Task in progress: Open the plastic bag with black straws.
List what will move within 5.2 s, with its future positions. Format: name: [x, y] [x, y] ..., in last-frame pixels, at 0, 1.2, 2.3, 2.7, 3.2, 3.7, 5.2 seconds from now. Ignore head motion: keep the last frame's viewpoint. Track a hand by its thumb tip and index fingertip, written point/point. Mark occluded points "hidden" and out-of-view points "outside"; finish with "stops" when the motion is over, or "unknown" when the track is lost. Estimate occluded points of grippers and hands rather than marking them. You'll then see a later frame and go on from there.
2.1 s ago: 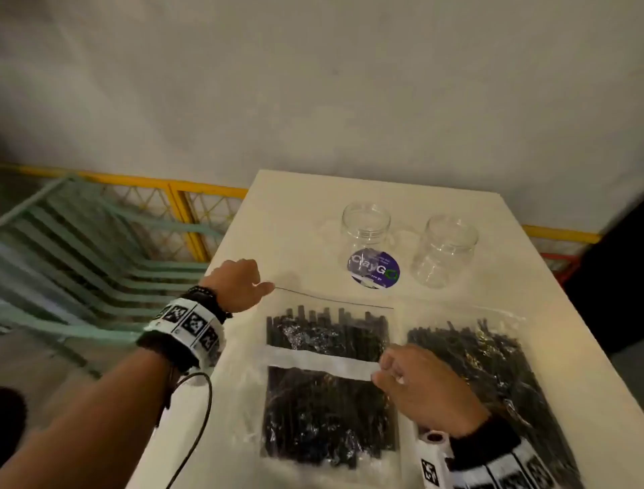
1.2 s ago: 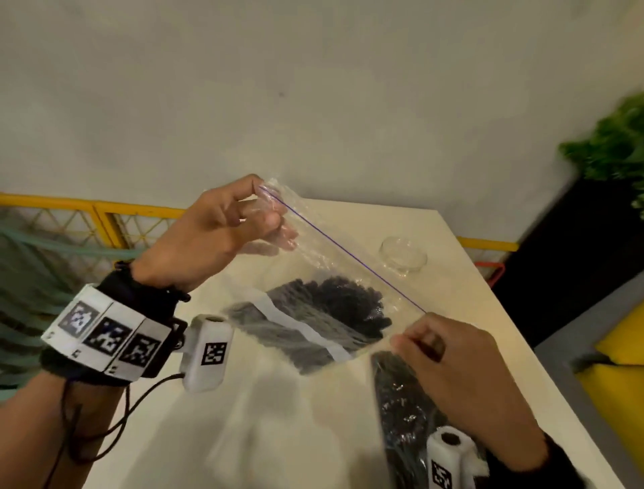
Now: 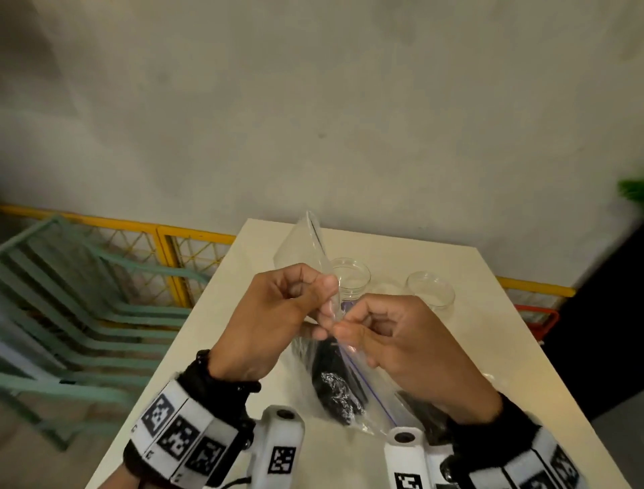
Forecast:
clear zip bag with blue seal and white stripe: [337, 358] [377, 407] [391, 373] [382, 357] [378, 381] [375, 434] [369, 400]
bunch of thick black straws: [337, 383] [363, 446] [382, 418] [389, 387] [390, 424] [375, 473] [330, 408]
left hand: [333, 281]/[332, 299] [376, 323]/[374, 356] [330, 315]/[333, 298] [295, 291]/[313, 322] [323, 313]/[299, 317] [382, 346]/[348, 336] [397, 314]/[379, 308]
right hand: [334, 326]/[344, 342] [387, 319]/[383, 346] [433, 341]/[439, 305] [468, 330]/[474, 294] [443, 355]/[451, 371] [422, 344]/[431, 349] [414, 357]/[418, 344]

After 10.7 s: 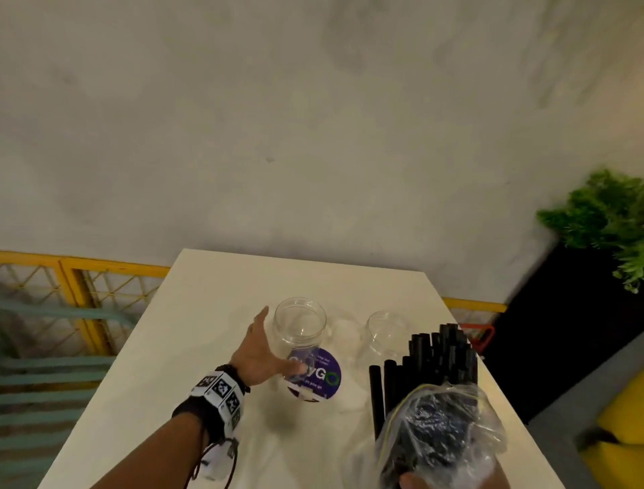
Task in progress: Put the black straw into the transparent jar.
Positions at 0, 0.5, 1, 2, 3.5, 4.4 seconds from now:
clear zip bag with blue seal and white stripe: [438, 439] [383, 415] [366, 485] outside [299, 475] [332, 360]
bunch of thick black straws: [428, 393] [379, 389] [353, 428] [357, 483] [309, 422] [308, 382]
transparent jar: [299, 333] [302, 375] [278, 399] [303, 487] [292, 469] [295, 435]
left hand: [309, 366]/[269, 313] [304, 429]/[302, 333] [273, 460]/[277, 346] outside/[316, 421] [324, 485]/[310, 459] [321, 458]/[289, 377]
right hand: outside/[407, 486] [359, 455]/[373, 404] outside/[369, 410] outside/[366, 440] [290, 405]/[291, 316] [334, 239]/[349, 243]

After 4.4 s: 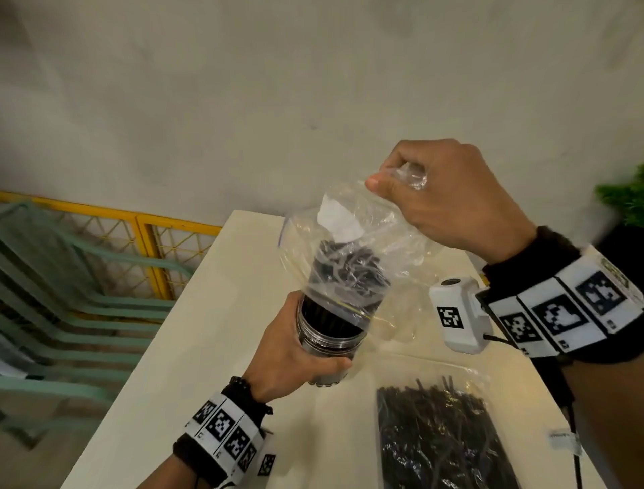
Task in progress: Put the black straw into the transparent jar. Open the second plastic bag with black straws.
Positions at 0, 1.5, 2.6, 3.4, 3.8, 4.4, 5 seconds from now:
clear zip bag with blue seal and white stripe: [360, 252] [453, 386] [282, 381] [370, 360] stops
bunch of thick black straws: [340, 297] [345, 266] [371, 266] stops
transparent jar: [327, 343] [338, 297] [355, 296] stops
clear plastic zip bag: [441, 429] [441, 429] [441, 429] [472, 487] [613, 416] [608, 454] [621, 438]
bunch of thin black straws: [441, 439] [441, 439] [441, 439] outside [624, 447] [603, 471] [607, 473]
left hand: [347, 362]/[324, 300] [357, 307]/[322, 266] [246, 324]/[234, 329] [434, 457]/[421, 442] [521, 324]/[517, 366] [473, 321]/[479, 343] [571, 395]/[539, 349]
right hand: [368, 171]/[381, 178] [509, 422]/[503, 436] [363, 452]/[369, 421] [430, 371]/[434, 357] [549, 320]/[554, 329] [533, 434]/[544, 444] [576, 353]/[574, 335]

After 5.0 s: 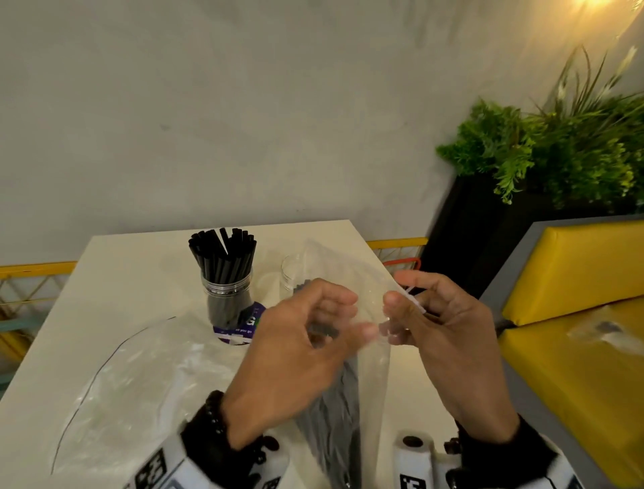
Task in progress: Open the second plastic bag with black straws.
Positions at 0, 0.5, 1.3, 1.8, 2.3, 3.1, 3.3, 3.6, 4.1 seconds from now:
clear plastic zip bag: [342, 373] [296, 362] [324, 415] [330, 365] [386, 376] [362, 363] [399, 328] [423, 296] [372, 341]
bunch of thin black straws: [332, 408] [295, 400] [330, 446] [324, 414] [381, 416] [349, 395] [383, 369] [406, 343] [359, 377]
left hand: [378, 334]/[363, 301] [258, 263]/[283, 273] [322, 302]/[326, 301] [279, 247]/[283, 253] [342, 229]/[312, 218] [333, 271]/[332, 224] [366, 251]/[366, 193] [383, 171]/[348, 121] [326, 389]/[325, 330]
right hand: [389, 296]/[390, 280] [365, 311]/[365, 296] [316, 292]/[311, 281] [451, 340]/[452, 355] [399, 331]/[390, 334] [410, 466]/[413, 376] [345, 436]/[363, 385] [369, 361]/[378, 347] [376, 445]/[354, 350]

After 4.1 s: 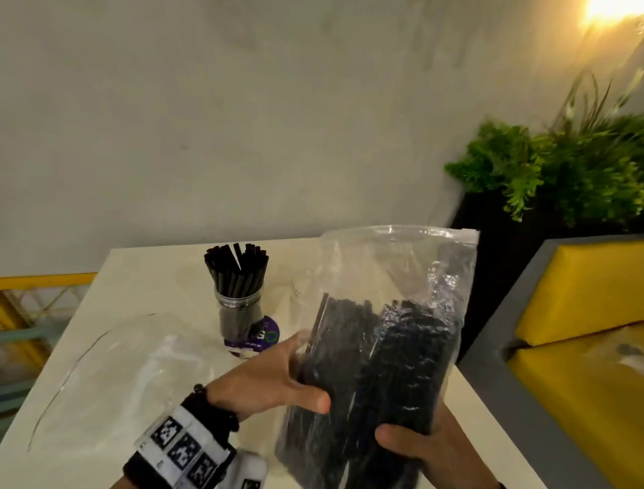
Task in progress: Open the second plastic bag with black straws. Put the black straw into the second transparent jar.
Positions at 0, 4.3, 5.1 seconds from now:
clear plastic zip bag: [382, 358] [313, 354] [353, 350]
bunch of thin black straws: [370, 393] [305, 364] [356, 345]
left hand: [335, 405]/[335, 346] [329, 396]/[301, 301] [305, 360]/[293, 377]
right hand: [386, 462]/[364, 367] [283, 429]/[295, 381] [322, 383]/[338, 333]

